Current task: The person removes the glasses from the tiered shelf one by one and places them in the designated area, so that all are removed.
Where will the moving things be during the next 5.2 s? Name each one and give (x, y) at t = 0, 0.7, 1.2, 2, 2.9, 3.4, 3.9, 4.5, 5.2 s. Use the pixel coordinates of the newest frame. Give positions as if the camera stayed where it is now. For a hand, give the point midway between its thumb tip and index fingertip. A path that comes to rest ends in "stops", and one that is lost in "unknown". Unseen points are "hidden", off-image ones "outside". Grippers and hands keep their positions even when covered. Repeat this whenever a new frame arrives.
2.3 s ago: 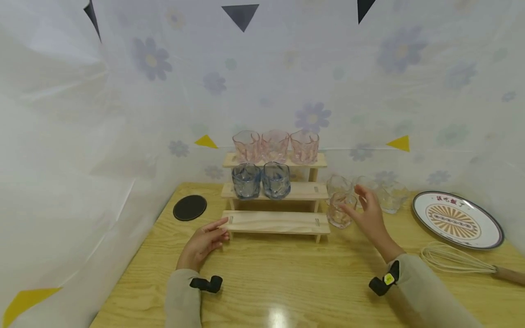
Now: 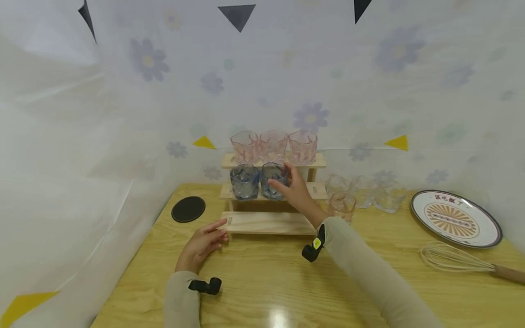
blue-gray glass: (274, 181) (281, 185) (299, 192) (352, 196) (376, 210) (371, 212) stops
right hand: (279, 171) (285, 176) (306, 183) (361, 188) (387, 201) (379, 205) (378, 206) (379, 205) (384, 200)

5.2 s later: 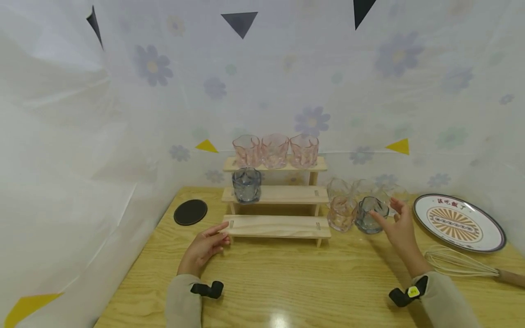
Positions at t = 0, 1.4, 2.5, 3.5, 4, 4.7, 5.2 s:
blue-gray glass: (247, 185) (247, 185) (247, 185) (248, 185) (257, 189) (277, 196) (308, 199)
right hand: (385, 204) (291, 194) (254, 178) (249, 176) (259, 180) (278, 188) (313, 190)

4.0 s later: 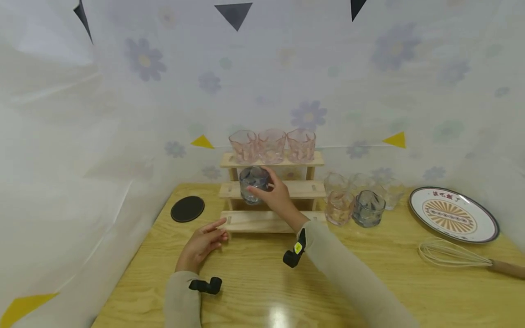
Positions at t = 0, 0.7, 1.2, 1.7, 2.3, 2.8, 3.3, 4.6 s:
blue-gray glass: (254, 185) (275, 191) (306, 195) (354, 192) (408, 197) (411, 209) (404, 213) (400, 215)
right hand: (256, 176) (276, 184) (311, 185) (359, 182) (413, 187) (420, 201) (413, 206) (409, 207)

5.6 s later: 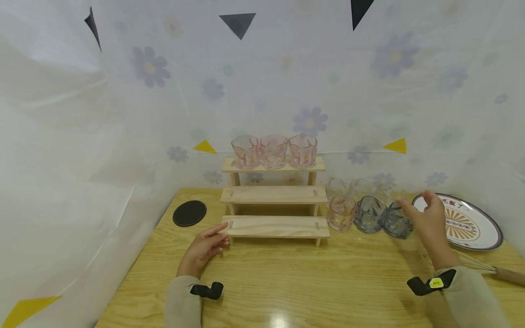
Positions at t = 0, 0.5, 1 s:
right hand: (415, 194) (379, 165) (337, 150)

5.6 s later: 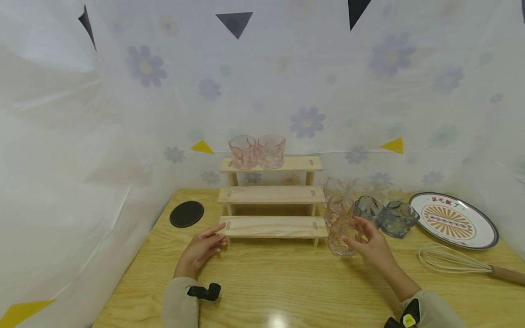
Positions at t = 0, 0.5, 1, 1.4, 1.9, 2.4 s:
right hand: (351, 226) (350, 228) (353, 227) (358, 209) (334, 174) (304, 152)

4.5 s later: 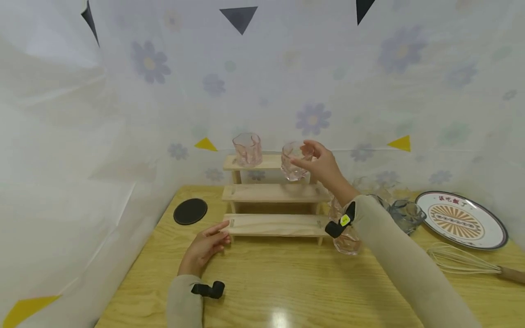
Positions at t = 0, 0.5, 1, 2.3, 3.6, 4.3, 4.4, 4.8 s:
pink glass: (295, 161) (335, 179) (391, 201) (394, 242) (392, 246) stops
right hand: (300, 150) (336, 169) (384, 191) (390, 230) (393, 222) (355, 190) (345, 183) (308, 166)

